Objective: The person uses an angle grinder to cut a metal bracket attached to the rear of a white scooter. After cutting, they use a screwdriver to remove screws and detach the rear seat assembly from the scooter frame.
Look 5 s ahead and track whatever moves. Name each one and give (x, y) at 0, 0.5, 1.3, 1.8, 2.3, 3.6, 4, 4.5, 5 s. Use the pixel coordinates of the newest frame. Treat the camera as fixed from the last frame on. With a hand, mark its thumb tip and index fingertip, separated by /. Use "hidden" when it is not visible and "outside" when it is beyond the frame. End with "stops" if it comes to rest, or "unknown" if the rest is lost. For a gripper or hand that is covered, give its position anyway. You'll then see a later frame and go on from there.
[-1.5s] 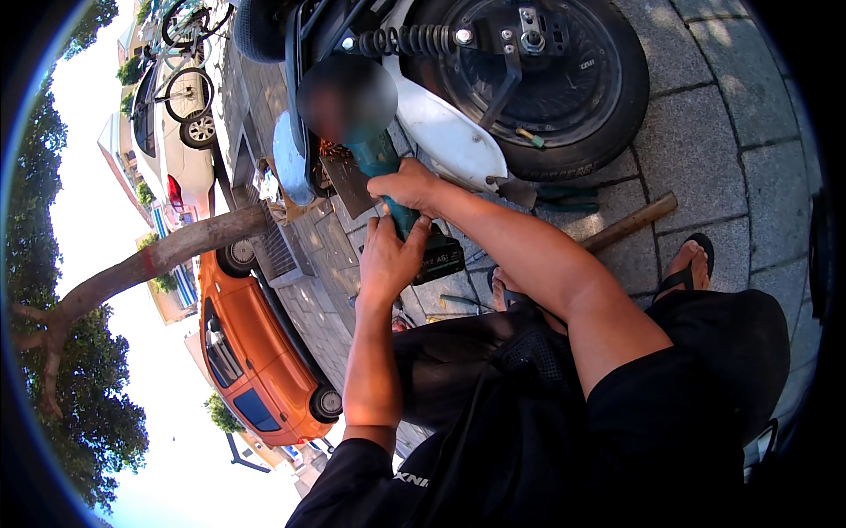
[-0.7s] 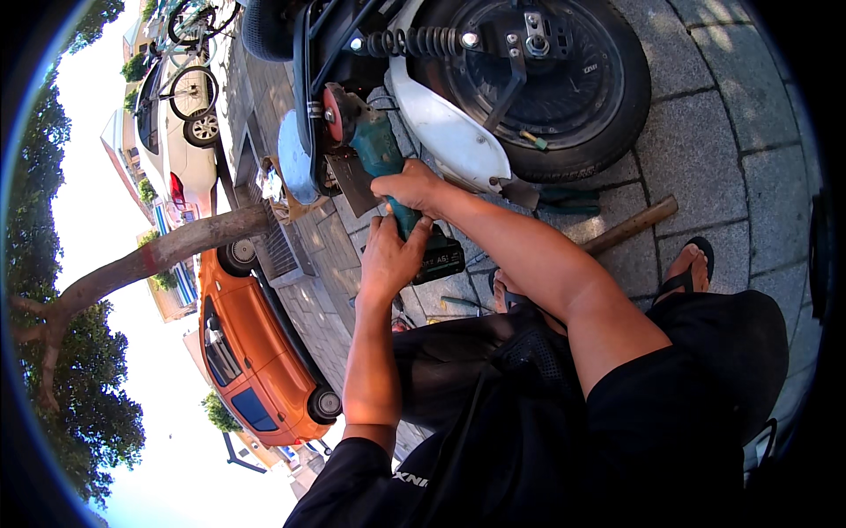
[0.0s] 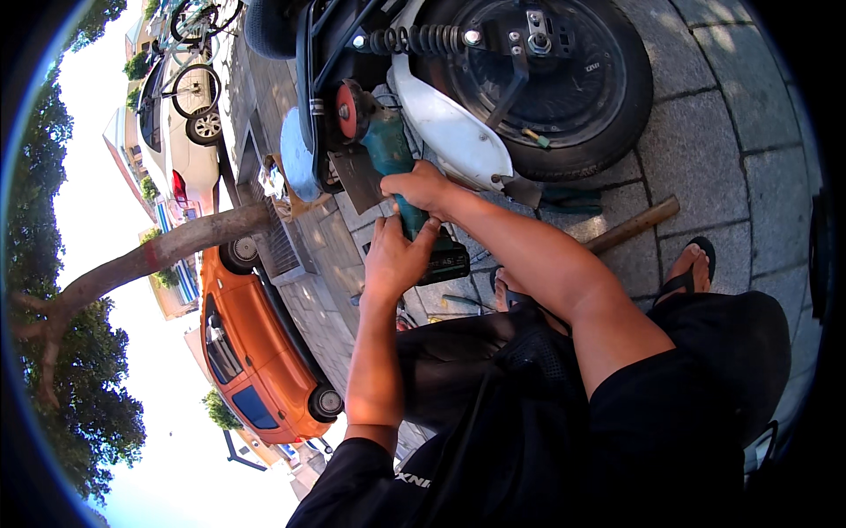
teal cordless angle grinder: (400, 183) (391, 192) (383, 192) stops
left hand: (433, 226)/(405, 224) (422, 244)/(386, 234) (412, 241)/(375, 238) unknown
right hand: (384, 188)/(389, 193) (374, 195)/(376, 200) (364, 194)/(366, 198) stops

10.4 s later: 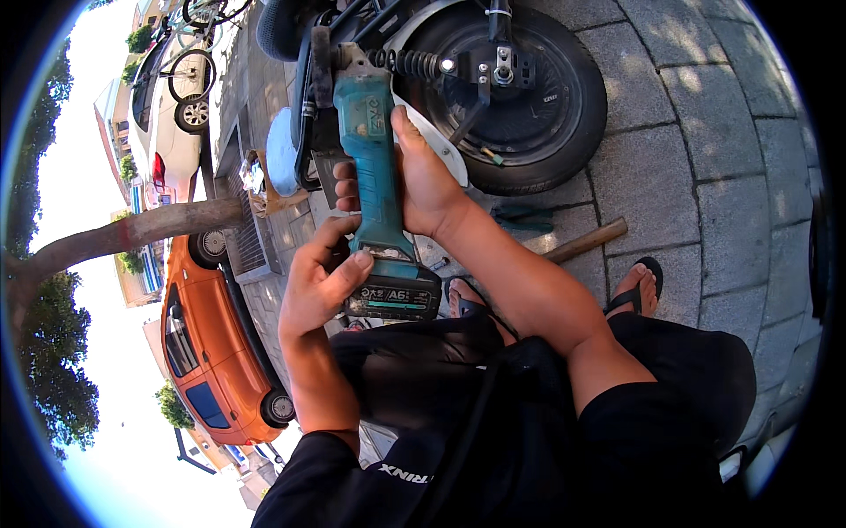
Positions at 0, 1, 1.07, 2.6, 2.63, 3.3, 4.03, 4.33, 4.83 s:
teal cordless angle grinder: (374, 178) (708, 140) (704, 145) (702, 153) stops
green-handled screwdriver: hidden (526, 309) (526, 309) (522, 321) (522, 319) (520, 302) (272, 106) (240, 125) (238, 137)
left hand: (363, 260)/(362, 228) (278, 164)/(270, 149) (274, 161)/(263, 152) (303, 135)/(299, 156) (304, 132)/(300, 153) (298, 132)/(299, 160) (304, 132)/(307, 156) stops
right hand: (393, 111)/(344, 150) (686, 107)/(692, 114) (683, 118)/(689, 125) (533, 310)/(533, 307) (533, 309)/(533, 306) (550, 307)/(549, 297) (299, 79)/(292, 68) (260, 90)/(265, 82) (263, 97)/(266, 94)

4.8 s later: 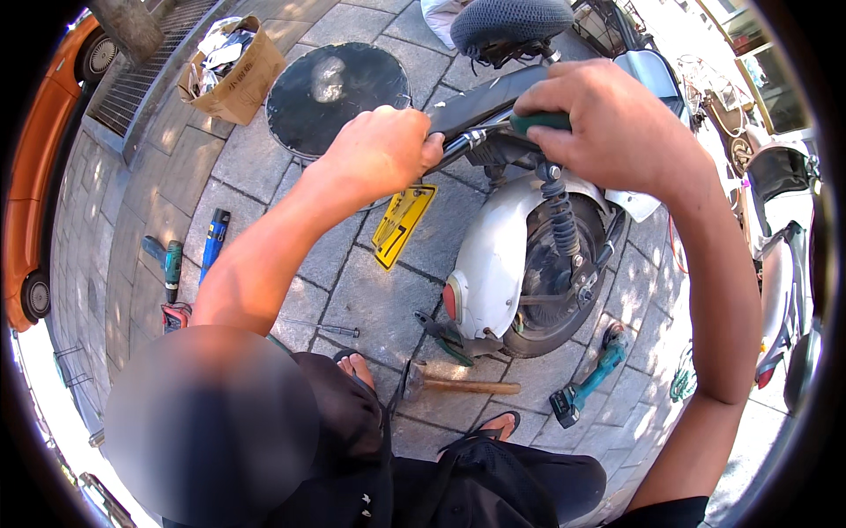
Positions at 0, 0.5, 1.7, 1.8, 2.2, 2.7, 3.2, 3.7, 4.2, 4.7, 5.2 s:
green-handled screwdriver: (521, 124) (516, 124) (497, 80) (493, 75) (494, 79) (490, 80) (502, 91) hidden hidden hidden hidden
left hand: (439, 140)/(405, 150) (442, 143)/(408, 155) (439, 147)/(414, 159) (439, 146)/(413, 158) (441, 147)/(414, 160) (443, 144)/(415, 158) (441, 141)/(413, 156) (450, 153)/(400, 167) (459, 165)/(376, 173) (411, 156)/(358, 168) (393, 120)/(373, 160)
right hand: (548, 118)/(535, 104) (553, 160)/(540, 132) (530, 128)/(536, 121) (528, 123)/(533, 116) (531, 124)/(533, 114) (527, 132)/(533, 124) (526, 129)/(536, 129) (516, 130)/(522, 128) (494, 127)/(494, 113) (496, 115)/(493, 107) (519, 195)/(520, 188)

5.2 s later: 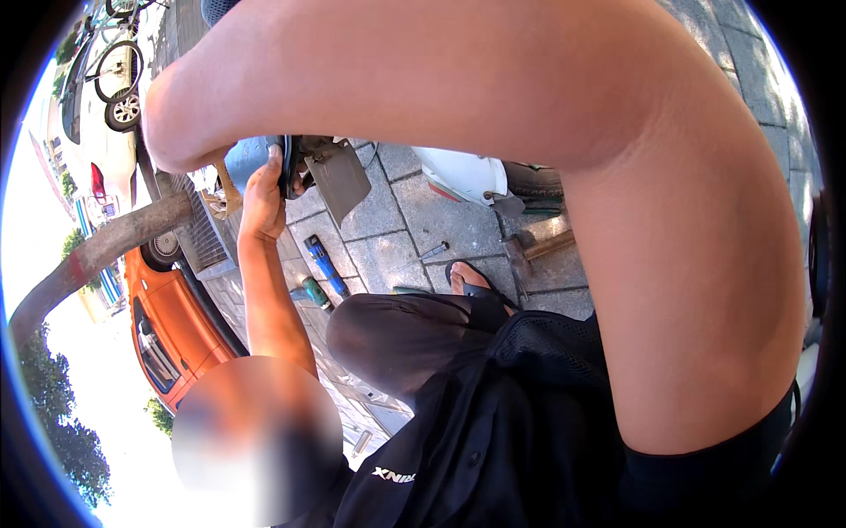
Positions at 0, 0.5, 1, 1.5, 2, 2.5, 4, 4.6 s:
green-handled screwdriver: hidden hidden hidden (369, 139) (351, 153) (362, 156) (247, 115) (241, 116)
left hand: (270, 141)/(300, 160) (274, 147)/(294, 168) (276, 145)/(296, 164) (260, 144)/(282, 161) (257, 133)/(278, 159) (273, 119)/(265, 154) (298, 122)/(293, 145) (302, 120)/(295, 145)
right hand: (370, 81)/(372, 71) (351, 69)/(359, 56) (254, 58)/(264, 40) (381, 154)/(388, 146) (360, 168)/(366, 160) (379, 173)/(382, 149) (250, 111)/(244, 101) (241, 111)/(240, 102)

